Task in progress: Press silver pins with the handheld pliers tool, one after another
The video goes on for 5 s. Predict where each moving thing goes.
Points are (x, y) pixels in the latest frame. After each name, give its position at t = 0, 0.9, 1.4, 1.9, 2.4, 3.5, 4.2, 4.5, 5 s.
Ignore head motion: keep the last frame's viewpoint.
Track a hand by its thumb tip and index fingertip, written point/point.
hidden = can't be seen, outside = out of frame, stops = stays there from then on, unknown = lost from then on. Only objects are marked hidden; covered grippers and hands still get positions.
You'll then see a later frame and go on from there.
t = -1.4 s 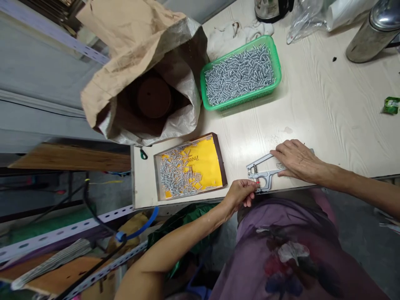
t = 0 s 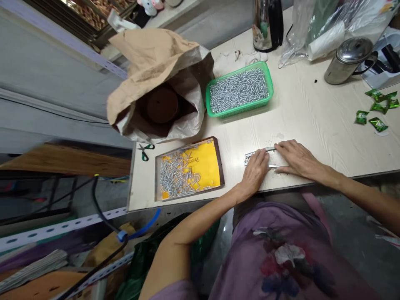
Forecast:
silver handheld pliers: (267, 158) (259, 158) (254, 165) (254, 165) (254, 163) stops
left hand: (270, 167)/(271, 157) (279, 176)/(288, 163) (231, 153)/(235, 151) (213, 144)/(215, 145) unknown
right hand: (275, 164)/(273, 150) (242, 165)/(244, 175) (226, 99)/(222, 99) (249, 129)/(241, 129) (266, 164)/(257, 164) (273, 166)/(264, 166) (271, 163)/(265, 166) (269, 164)/(266, 165) (265, 166)/(259, 144)

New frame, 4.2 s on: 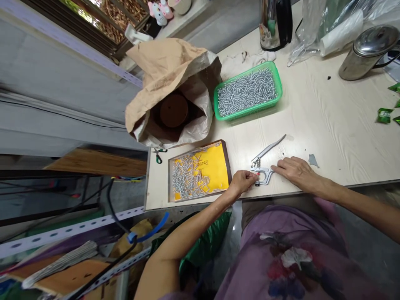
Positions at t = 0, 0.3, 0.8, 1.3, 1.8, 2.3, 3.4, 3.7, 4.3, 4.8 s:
silver handheld pliers: (265, 166) (266, 166) (266, 167) (267, 166) (278, 161) (278, 169) (270, 163) (269, 164) (262, 173) (262, 173)
left hand: (258, 176)/(258, 180) (261, 177)/(260, 182) (262, 178)/(260, 183) (260, 175)/(258, 177) (276, 170)/(277, 153) (278, 170)/(278, 168) (302, 198)/(295, 177) (301, 199)/(295, 183) (221, 148)/(223, 149) (219, 153)/(223, 152)
right hand: (281, 167)/(274, 169) (279, 167)/(275, 168) (275, 170)/(267, 147) (276, 166)/(276, 154) (283, 167)/(281, 153) (284, 164)/(284, 168) (259, 175)/(262, 176) (250, 174)/(252, 176) (229, 92)/(235, 92) (270, 153)/(270, 155)

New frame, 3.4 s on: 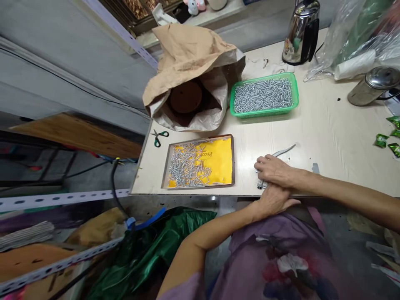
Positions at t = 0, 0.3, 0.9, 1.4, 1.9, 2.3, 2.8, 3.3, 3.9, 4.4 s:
small silver pin: hidden hidden hidden hidden hidden (247, 169) (260, 180) stops
left hand: (300, 203)/(296, 183) (299, 204)/(295, 188) (228, 144)/(229, 145) (225, 148)/(229, 148) (218, 154)/(221, 158) (245, 168)/(244, 170) (261, 180)/(257, 184) (264, 181)/(257, 185) (261, 183)/(256, 186) (260, 180)/(257, 184)
right hand: (263, 176)/(265, 177) (254, 172)/(256, 176) (261, 90)/(262, 91) (283, 154)/(280, 157) (287, 170)/(284, 173) (282, 176)/(282, 180) (287, 176)/(282, 180) (286, 178)/(280, 180) (279, 178)/(277, 153) (281, 175)/(282, 163)

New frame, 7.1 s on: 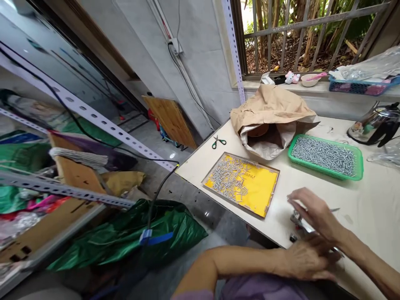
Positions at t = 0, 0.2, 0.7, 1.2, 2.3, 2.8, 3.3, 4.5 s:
silver handheld pliers: hidden (308, 228) (308, 228) (310, 225) (309, 227) (306, 223) (304, 223) (316, 231)
small silver pin: hidden hidden hidden (279, 207) (293, 231) (294, 233) (294, 232) hidden
right hand: (295, 201)/(287, 203) (322, 167)/(321, 168) (337, 159)/(332, 156) (325, 242)/(317, 230) (327, 249)/(319, 236) (317, 245)/(321, 214) (318, 242)/(317, 212) (323, 242)/(324, 226)

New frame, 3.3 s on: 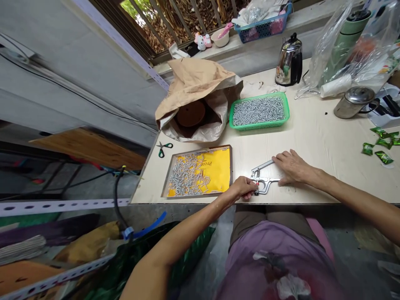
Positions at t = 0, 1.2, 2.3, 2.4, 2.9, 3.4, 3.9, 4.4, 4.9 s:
silver handheld pliers: (265, 175) (274, 176) (265, 176) (264, 176) (262, 181) (262, 181) (262, 178) (267, 176) (268, 176)
small silver pin: (257, 187) hidden hidden hidden (241, 157) hidden hidden hidden hidden
left hand: (259, 189)/(255, 191) (275, 182)/(273, 169) (249, 194)/(251, 193) (250, 194)/(252, 194) (241, 187)/(243, 187) (200, 171)/(202, 173) (200, 171)/(204, 172) (260, 187)/(256, 190) (262, 188)/(259, 193)
right hand: (277, 182)/(271, 161) (280, 180)/(278, 168) (254, 187)/(255, 191) (253, 187)/(254, 191) (243, 159)/(239, 159) (250, 131)/(248, 127) (272, 183)/(272, 185) (283, 176)/(280, 181) (283, 177)/(280, 182)

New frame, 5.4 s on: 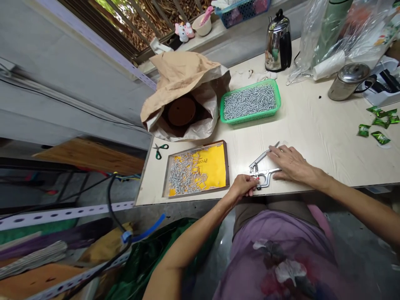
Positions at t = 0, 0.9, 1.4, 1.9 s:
silver handheld pliers: (263, 167) (272, 167) (277, 167) (272, 160)
left hand: (259, 181)/(256, 187) (270, 174)/(268, 163) (276, 169)/(275, 164) (277, 169)/(277, 157)
right hand: (272, 174)/(267, 158) (275, 172)/(272, 159) (280, 168)/(280, 164) (279, 165)/(277, 152)

